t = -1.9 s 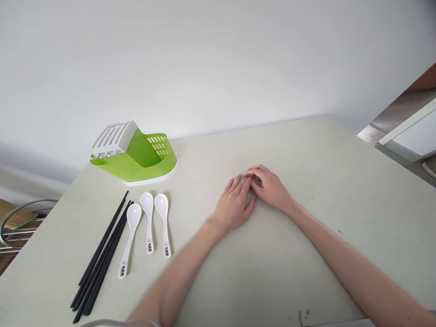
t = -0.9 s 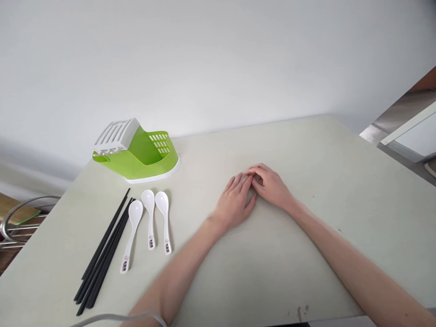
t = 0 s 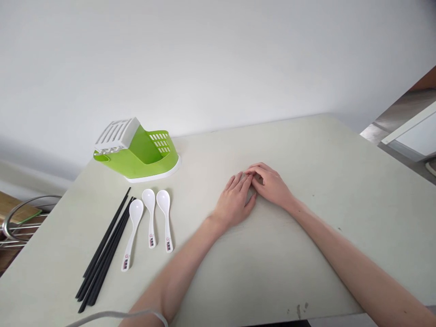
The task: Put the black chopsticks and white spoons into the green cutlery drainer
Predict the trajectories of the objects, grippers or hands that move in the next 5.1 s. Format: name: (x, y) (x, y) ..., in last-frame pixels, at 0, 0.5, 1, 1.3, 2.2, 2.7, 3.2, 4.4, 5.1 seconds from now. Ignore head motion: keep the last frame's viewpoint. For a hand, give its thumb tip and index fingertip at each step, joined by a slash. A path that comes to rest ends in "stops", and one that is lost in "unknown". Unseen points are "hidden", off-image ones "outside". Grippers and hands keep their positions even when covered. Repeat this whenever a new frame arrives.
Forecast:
bunch of black chopsticks: (106, 253) (106, 253) (106, 253) (106, 253) (106, 253) (106, 246) (98, 250) (205, 228) (236, 242)
left hand: (255, 195)/(256, 176) (255, 195)/(255, 176) (255, 196)/(256, 176) (255, 196)/(256, 176) (229, 204)/(234, 189) (115, 244)/(96, 227) (93, 254)/(95, 246) (198, 227)/(198, 224) (195, 219)/(191, 208)
right hand: (254, 178)/(245, 175) (254, 177)/(245, 175) (254, 177)/(245, 175) (253, 177)/(245, 175) (254, 177)/(247, 176) (253, 177)/(245, 177) (253, 178)/(246, 178) (260, 168)/(254, 168) (259, 169)/(254, 168)

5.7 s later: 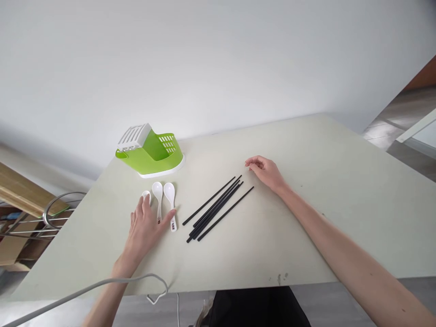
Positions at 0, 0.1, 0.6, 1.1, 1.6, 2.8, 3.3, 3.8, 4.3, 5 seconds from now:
green cutlery drainer: (152, 153) (152, 153) (152, 153) (152, 153) (152, 153) (152, 153) (152, 153) (154, 152) (167, 149) (237, 144)
three white spoons: (161, 203) (161, 203) (165, 199) (164, 197) (164, 195) (260, 201) (257, 211) stops
left hand: (172, 209)/(150, 193) (174, 209)/(152, 193) (173, 207)/(155, 191) (165, 208)/(150, 198) (160, 208)/(156, 210) (249, 215)/(249, 213) (252, 212)/(244, 190) (150, 143)/(132, 130) (168, 147)/(150, 133) (253, 147)/(246, 128)
right hand: (252, 165)/(247, 165) (252, 165)/(247, 165) (252, 166)/(246, 166) (251, 166)/(246, 166) (251, 166)/(246, 166) (275, 156)/(271, 153) (271, 156)/(267, 155) stops

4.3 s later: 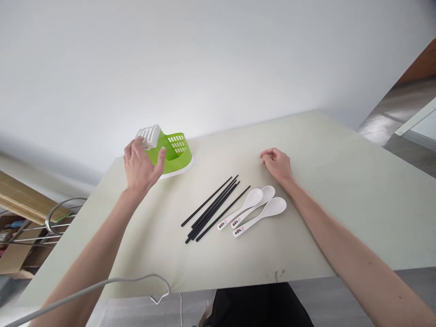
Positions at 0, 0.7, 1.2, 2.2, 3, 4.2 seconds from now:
green cutlery drainer: (165, 153) (232, 145) (232, 145) (228, 145) stops
left hand: (165, 151)/(147, 138) (247, 148)/(240, 130) (238, 150)/(238, 127) (186, 177)/(187, 184) (188, 179)/(188, 185) (192, 181)/(192, 187)
right hand: (266, 157)/(262, 157) (267, 158)/(262, 156) (267, 157)/(265, 150) (263, 160)/(260, 161) (268, 160)/(266, 163) (268, 162)/(267, 166)

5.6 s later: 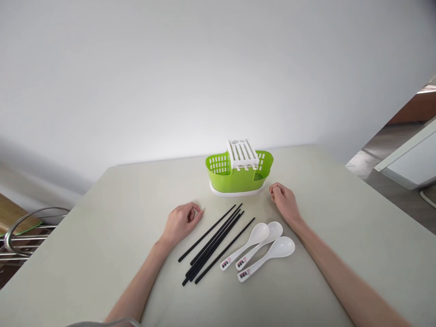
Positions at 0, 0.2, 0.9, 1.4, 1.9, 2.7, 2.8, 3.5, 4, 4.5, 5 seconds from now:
pair of black chopsticks: hidden hidden hidden (207, 233) (208, 233) (208, 217) (209, 217) (207, 214) stops
left hand: (202, 211)/(198, 214) (202, 212)/(198, 214) (204, 215)/(202, 216) (213, 237)/(208, 227) (212, 236)/(208, 230) (202, 219)/(201, 218) (202, 219)/(199, 219) (202, 219)/(204, 215) (201, 216)/(198, 215) stops

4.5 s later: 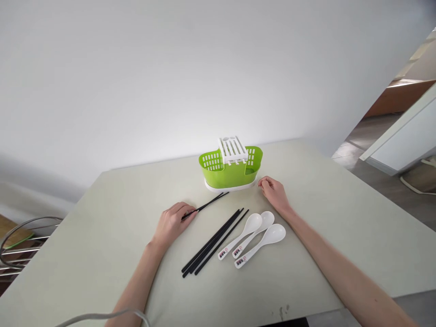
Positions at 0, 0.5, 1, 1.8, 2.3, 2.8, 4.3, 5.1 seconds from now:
pair of black chopsticks: (201, 208) (204, 208) (182, 190) (196, 220) (203, 227) (208, 230) (205, 211) (185, 151)
left hand: (195, 213)/(196, 212) (195, 211)/(195, 211) (183, 200)/(183, 204) (198, 210)/(204, 211) (199, 212)/(215, 209) (203, 216)/(221, 217) (189, 200)/(198, 205) (177, 140)/(184, 151)
right hand: (262, 182)/(260, 188) (263, 182)/(260, 187) (263, 182)/(261, 187) (212, 243)/(208, 235) (215, 244)/(222, 263) (234, 258)/(231, 276) (294, 241)/(282, 228) (302, 234)/(292, 235)

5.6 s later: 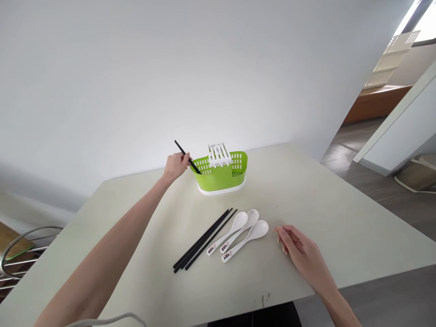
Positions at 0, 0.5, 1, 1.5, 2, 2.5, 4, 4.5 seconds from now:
pair of black chopsticks: hidden hidden hidden (201, 240) (202, 240) (201, 242) (192, 220) (192, 216)
left hand: (189, 154)/(192, 162) (193, 154)/(192, 163) (174, 161)/(181, 173) (209, 218)/(205, 222) (210, 231)/(207, 227) (208, 233)/(207, 228) (189, 226)/(193, 220) (187, 220)/(192, 219)

